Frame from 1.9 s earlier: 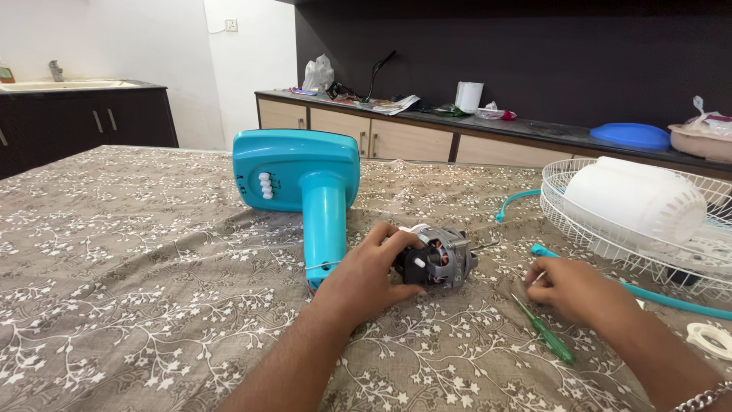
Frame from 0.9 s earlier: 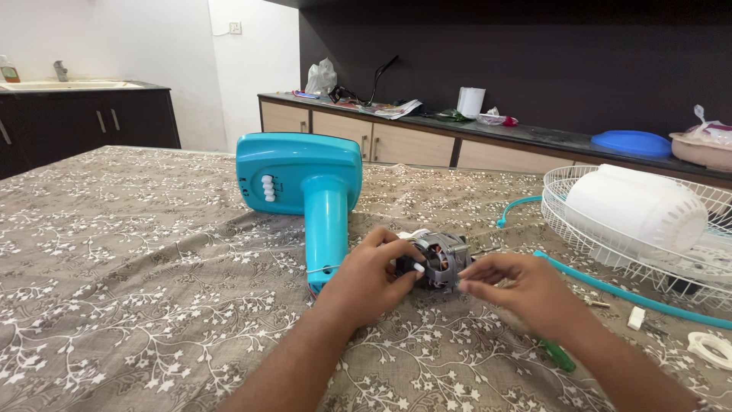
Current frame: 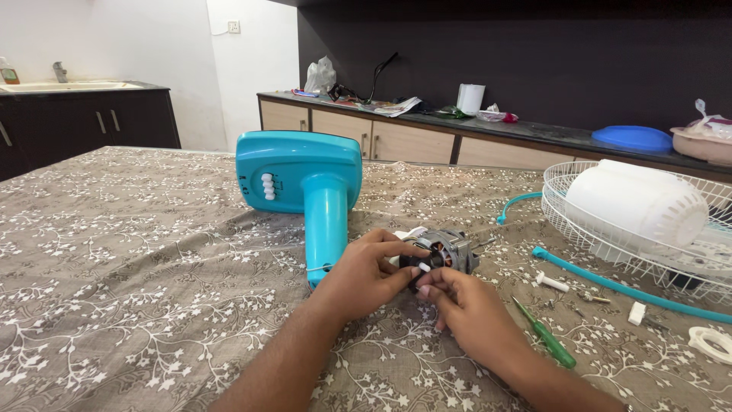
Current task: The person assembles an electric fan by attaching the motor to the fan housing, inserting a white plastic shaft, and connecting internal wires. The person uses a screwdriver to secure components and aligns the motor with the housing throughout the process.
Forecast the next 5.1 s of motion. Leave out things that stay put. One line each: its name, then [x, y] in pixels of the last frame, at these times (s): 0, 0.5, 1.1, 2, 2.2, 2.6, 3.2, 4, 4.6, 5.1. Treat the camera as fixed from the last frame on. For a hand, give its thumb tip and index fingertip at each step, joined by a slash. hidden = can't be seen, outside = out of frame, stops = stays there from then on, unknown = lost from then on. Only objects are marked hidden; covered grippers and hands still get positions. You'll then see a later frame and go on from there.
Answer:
green screwdriver: [547, 335] [547, 335] [547, 335] [547, 335] [547, 331] [547, 326] [473, 234] [459, 288] [457, 290] [455, 293]
left hand: [412, 274]/[425, 252] [412, 275]/[426, 251] [411, 273]/[424, 251] [412, 273]/[426, 251] [417, 273]/[426, 249] [424, 271]/[424, 251] [425, 267]/[424, 245] stops
right hand: [422, 290]/[421, 292] [426, 295]/[420, 290] [420, 301]/[428, 286] [414, 295]/[432, 302] [451, 282]/[470, 298] [539, 331]/[552, 331] [466, 243]/[463, 232] [443, 292]/[453, 288] [440, 292]/[453, 285] [437, 296]/[453, 289]

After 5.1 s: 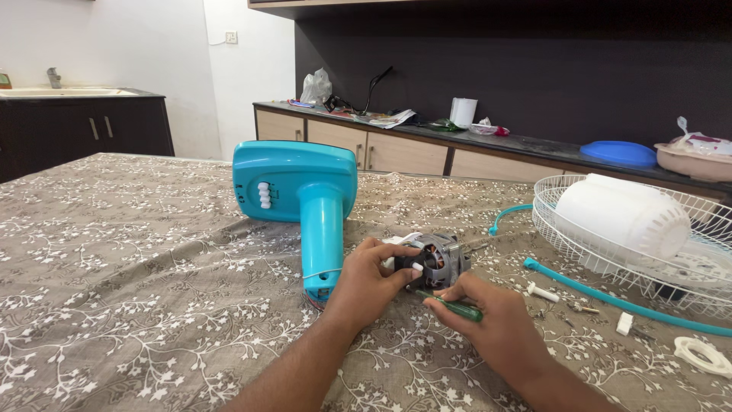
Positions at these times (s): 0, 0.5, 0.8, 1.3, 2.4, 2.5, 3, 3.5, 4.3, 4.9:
green screwdriver: [452, 306] [451, 308] [452, 312] [438, 304] [430, 302] [429, 302] [444, 309] [429, 301] [424, 298] [417, 298]
left hand: [418, 275]/[418, 253] [417, 277]/[416, 255] [416, 277]/[419, 255] [398, 293]/[413, 250] [414, 302]/[421, 252] [413, 303]/[421, 255] [414, 307]/[420, 257] stops
right hand: [433, 307]/[449, 301] [424, 315]/[445, 300] [441, 318]/[450, 303] [445, 306]/[462, 319] [442, 312]/[445, 338] [441, 307]/[443, 340] [442, 318]/[455, 318] [435, 309]/[441, 318] stops

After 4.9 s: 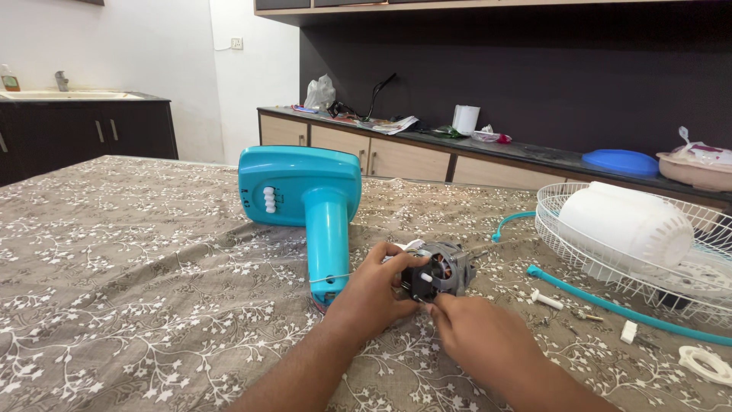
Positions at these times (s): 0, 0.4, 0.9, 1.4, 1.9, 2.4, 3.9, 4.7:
small metal screw: [414, 298] [414, 297] [414, 295] [415, 294] [415, 295] [415, 295] hidden [431, 305]
left hand: [423, 312]/[426, 261] [417, 308]/[424, 262] [416, 309]/[424, 257] [418, 307]/[425, 257] [418, 309]/[426, 257] [420, 309]/[424, 258] [428, 301]/[423, 261] [327, 227]/[321, 224]
right hand: [434, 311]/[449, 322] [431, 302]/[427, 326] [435, 308]/[442, 303] [436, 299]/[425, 315] [436, 309]/[440, 312] [430, 306]/[430, 321] [519, 314]/[536, 311] [497, 307]/[504, 304]

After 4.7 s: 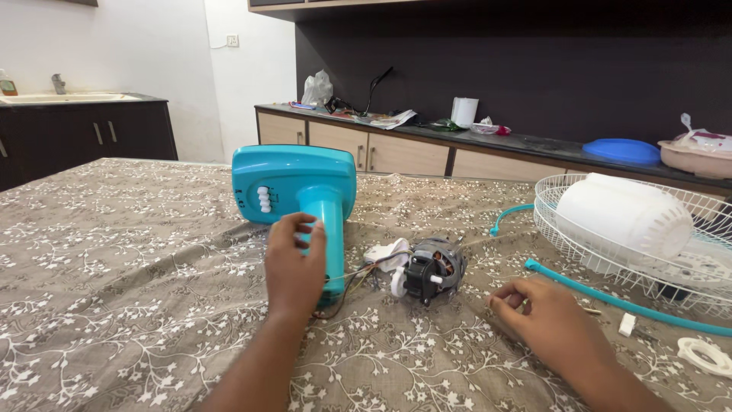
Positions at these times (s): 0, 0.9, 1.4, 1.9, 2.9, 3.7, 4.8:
teal fan base with neck: [307, 201] [301, 208] [217, 204] [196, 219] [196, 230] stops
left hand: [319, 227]/[312, 223] [334, 249]/[297, 244] [322, 227]/[302, 224] [313, 220]/[272, 235] [299, 239]/[225, 228] [432, 311]/[430, 264] [411, 300]/[415, 253]
right hand: [491, 303]/[498, 299] [417, 226]/[440, 212] [421, 253]/[428, 239] [423, 265]/[413, 235] [441, 251]/[430, 239] [467, 268]/[471, 265] [496, 268]/[497, 268]

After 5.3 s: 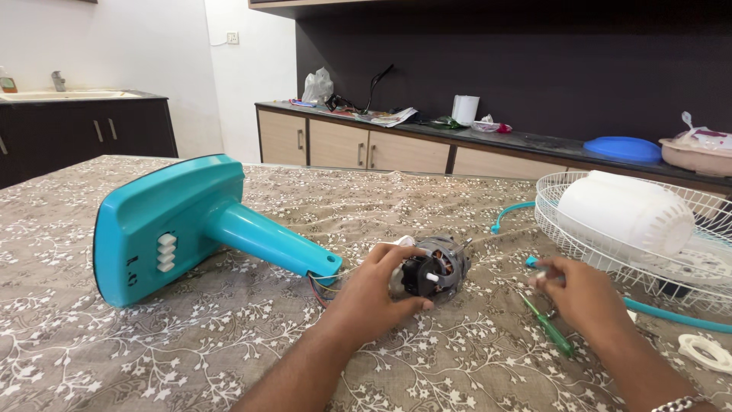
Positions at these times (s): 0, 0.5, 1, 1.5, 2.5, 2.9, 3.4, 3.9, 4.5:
white plastic shaft: [541, 276] [481, 257] [466, 276] [462, 277] stops
left hand: [430, 311]/[422, 253] [444, 308]/[429, 263] stops
right hand: [533, 279]/[533, 263] [487, 261]/[488, 258] [476, 273]/[472, 276] [473, 270]/[468, 281] [459, 281]/[457, 287] [468, 299]/[473, 271] [468, 287]/[480, 271] [466, 292]/[475, 284] [470, 298]/[469, 284]

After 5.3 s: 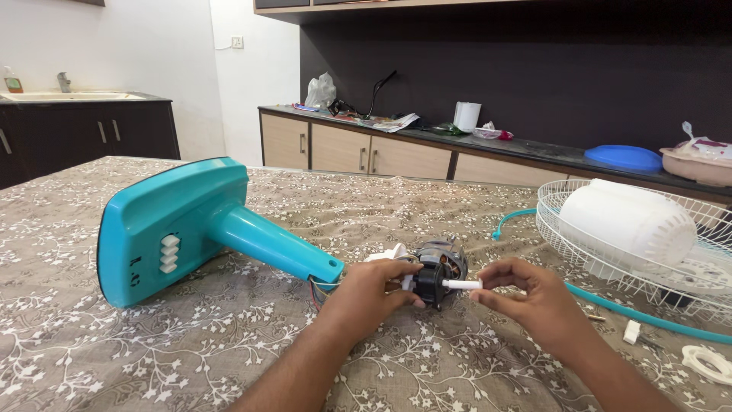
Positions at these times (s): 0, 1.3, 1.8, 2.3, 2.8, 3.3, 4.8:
left hand: [417, 302]/[420, 266] [409, 281]/[412, 269] [407, 283]/[410, 272] [408, 282]/[407, 275] stops
right hand: [477, 297]/[479, 282] [477, 304]/[475, 281] [480, 289]/[471, 277] [471, 301]/[470, 289] [473, 304]/[471, 278] [472, 292]/[470, 280] [469, 297]/[464, 283]

